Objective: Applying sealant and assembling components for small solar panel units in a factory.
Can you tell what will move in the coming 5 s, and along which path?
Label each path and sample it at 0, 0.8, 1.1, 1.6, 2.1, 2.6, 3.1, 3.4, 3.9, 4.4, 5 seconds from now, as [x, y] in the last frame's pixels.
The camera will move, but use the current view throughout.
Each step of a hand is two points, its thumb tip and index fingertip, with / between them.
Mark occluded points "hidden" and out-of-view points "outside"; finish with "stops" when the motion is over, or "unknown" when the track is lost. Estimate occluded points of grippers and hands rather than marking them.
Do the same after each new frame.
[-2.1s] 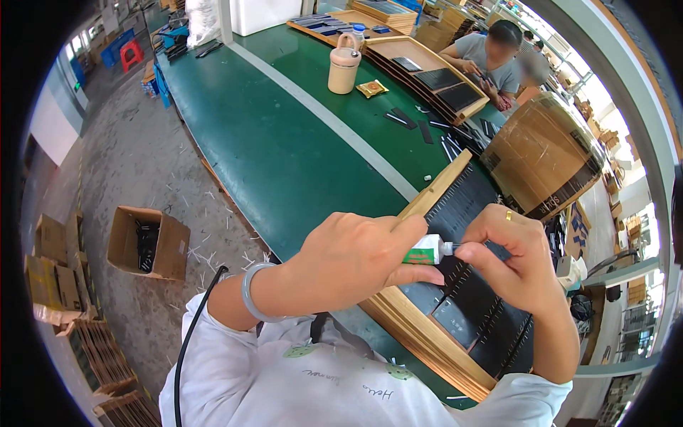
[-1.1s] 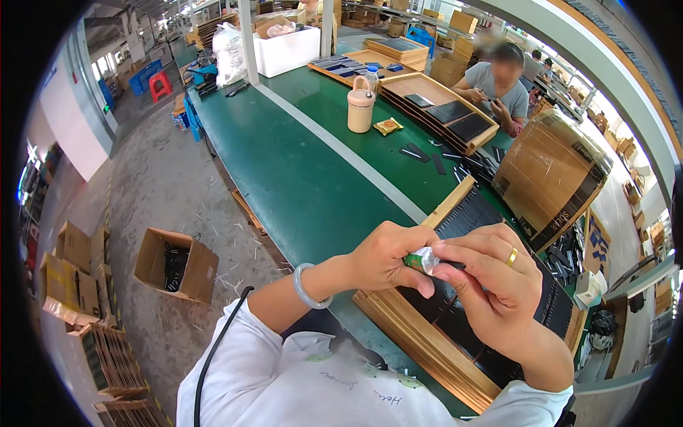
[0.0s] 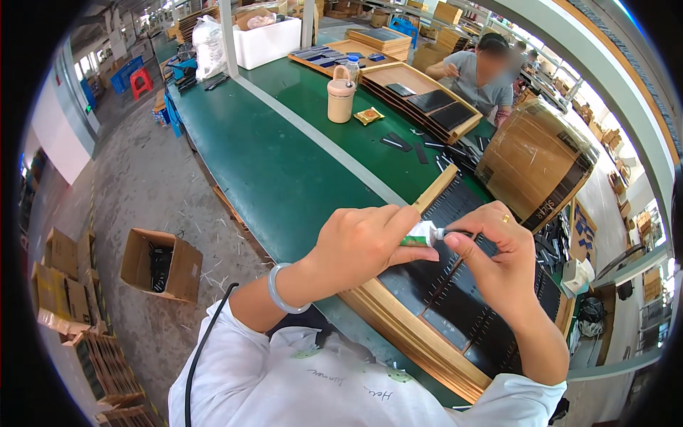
green and white sealant tube: [418, 235] [418, 237] [419, 234] [422, 234] [423, 230] [442, 240] [439, 232] [437, 236] [432, 235] [446, 251] [447, 253]
dark plastic nozzle: [456, 234] [458, 232] [459, 229] [455, 229] [466, 223] [475, 230] [471, 224] [466, 230] [462, 230] [473, 241] [485, 254]
left hand: [426, 255]/[407, 225] [431, 261]/[411, 231] [432, 260]/[407, 225] [430, 257]/[411, 227] [431, 257]/[410, 226] [442, 265]/[419, 229] [444, 259]/[416, 226] [442, 263]/[417, 229] [455, 261]/[435, 227] [465, 276]/[446, 244] [469, 280]/[450, 249]
right hand: [451, 244]/[456, 235] [460, 240]/[461, 227] [464, 236]/[463, 222] [467, 224]/[468, 228] [483, 208]/[471, 218] [486, 210]/[470, 227] [486, 206]/[472, 218] [477, 226]/[479, 225] [474, 228]/[477, 224] [476, 261]/[490, 257] [484, 266]/[491, 249]

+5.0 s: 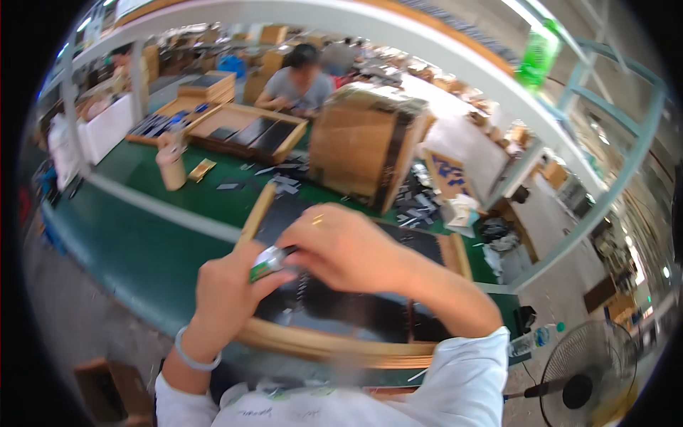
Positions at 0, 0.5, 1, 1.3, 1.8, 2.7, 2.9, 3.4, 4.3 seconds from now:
green and white sealant tube: [265, 265] [266, 252] [255, 247] [248, 255] [253, 271] [179, 272] [171, 273] [181, 293] [181, 293]
dark plastic nozzle: [288, 251] [279, 249] [271, 236] [276, 233] [265, 247] [171, 217] [172, 250] hidden hidden
left hand: [295, 278]/[266, 260] [272, 257]/[244, 254] [276, 259]/[245, 247] [279, 267]/[251, 247] [275, 282]/[277, 273] [185, 245]/[199, 257] [182, 270]/[176, 273] [159, 282]/[149, 275] [127, 368]/[129, 371]
right hand: [294, 261]/[290, 244] [279, 235]/[291, 259] [278, 244]/[279, 229] [274, 250]/[272, 234] [262, 263]/[252, 239] [270, 236]/[255, 224] [227, 268]/[220, 265] [113, 272]/[114, 274] [136, 339]/[139, 340]

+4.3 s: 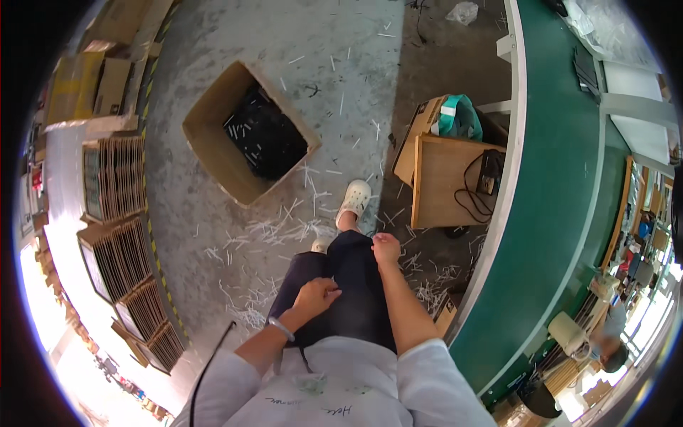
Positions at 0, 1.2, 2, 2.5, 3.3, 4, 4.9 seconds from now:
shallow wooden tray: [457, 183] [461, 149] [457, 154] [453, 150] [463, 153] stops
green and white sealant carton: hidden hidden hidden hidden [385, 212] outside outside
left hand: [339, 293]/[335, 289] [353, 238]/[350, 235] [349, 235]/[347, 234] [343, 243]/[340, 240] [388, 178]/[409, 187] outside outside
right hand: [376, 228]/[377, 229] [435, 154]/[454, 134] [424, 200]/[429, 201] [419, 192]/[426, 194] [377, 251]/[374, 237] outside outside

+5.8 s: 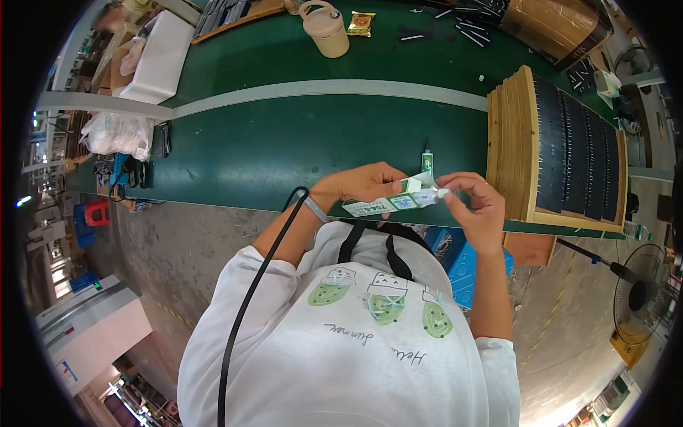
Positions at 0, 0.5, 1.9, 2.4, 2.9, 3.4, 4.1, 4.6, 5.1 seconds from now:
green and white sealant carton: [384, 203] [362, 177] [376, 229] [327, 270] [267, 314] [256, 319] [254, 315] [250, 310] [283, 268]
white sealant tube with cap: [429, 196] [459, 175] [415, 171] [317, 222] [235, 288] [227, 295] [226, 297] [226, 292] hidden
left hand: [405, 186]/[413, 200] [359, 150]/[378, 165] [371, 193]/[399, 218] [307, 247]/[339, 257] [259, 309]/[270, 305] [247, 317]/[257, 312] [244, 311]/[255, 307] [240, 304]/[250, 303] [279, 264]/[283, 262]
right hand: [447, 198]/[447, 189] [488, 160]/[482, 157] [444, 144]/[439, 142] [320, 185]/[321, 186] [222, 268]/[222, 263] [209, 273]/[210, 271] [210, 274]/[211, 273] [216, 282]/[221, 277] [293, 201]/[295, 198]

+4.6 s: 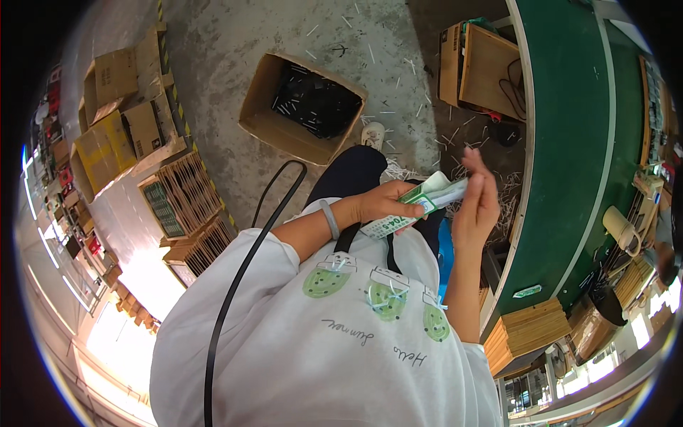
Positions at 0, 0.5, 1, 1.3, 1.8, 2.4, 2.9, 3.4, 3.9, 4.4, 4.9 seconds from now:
shallow wooden tray: [492, 73] [492, 73] [494, 73] [504, 73] [555, 97] stops
green and white sealant carton: [401, 211] [403, 148] [408, 169] [405, 171] [405, 168] [466, 83] [472, 79] [471, 85] [471, 93] stops
green and white sealant carton: hidden hidden hidden hidden [463, 134] [520, 102] [501, 115] [487, 106] [481, 102] [473, 102] [476, 114]
left hand: [423, 210]/[423, 217] [415, 155]/[414, 154] [415, 174]/[413, 174] [410, 176]/[410, 174] [412, 169]/[412, 167] [477, 81]/[465, 81] [481, 87]/[465, 74] [478, 85]/[479, 81] [481, 111]/[487, 98] [476, 109]/[482, 102] [472, 127]/[485, 112]
right hand: [473, 178]/[463, 163] [468, 127]/[468, 125] [469, 102]/[470, 101] [467, 103]/[472, 101] [464, 133]/[466, 133] [523, 101]/[526, 98] [502, 116]/[509, 111] [484, 110]/[495, 110] [490, 120]/[496, 117] [482, 117]/[488, 115] [486, 125]/[487, 126]

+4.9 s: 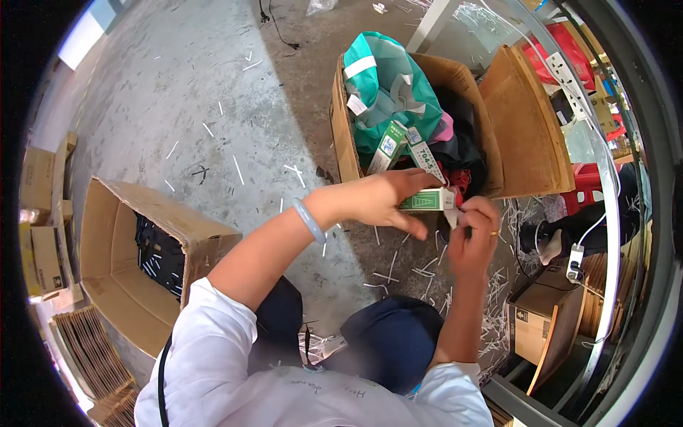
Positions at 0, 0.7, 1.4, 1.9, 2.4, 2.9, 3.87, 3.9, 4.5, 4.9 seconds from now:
green and white sealant carton: [422, 200] [433, 186] [417, 112] [415, 101] [424, 117] [392, 154] [328, 129] [328, 129] [397, 143] [397, 178]
white sealant tube with cap: hidden hidden hidden [451, 155] [436, 163] [447, 128] hidden hidden hidden hidden
left hand: [423, 236]/[441, 187] [444, 209]/[453, 177] [429, 161]/[436, 149] [426, 151]/[442, 127] [436, 158]/[458, 132] [432, 174]/[423, 143] [353, 89]/[354, 102] [354, 89]/[354, 102] [384, 95]/[403, 109] [424, 167]/[395, 143]
right hand: [452, 217]/[459, 218] [436, 221]/[454, 216] [437, 183]/[443, 159] [465, 165]/[457, 151] [466, 172]/[458, 157] [478, 135]/[463, 119] [370, 178]/[374, 180] [372, 178]/[376, 180] [401, 166]/[402, 165] [536, 209]/[537, 202]

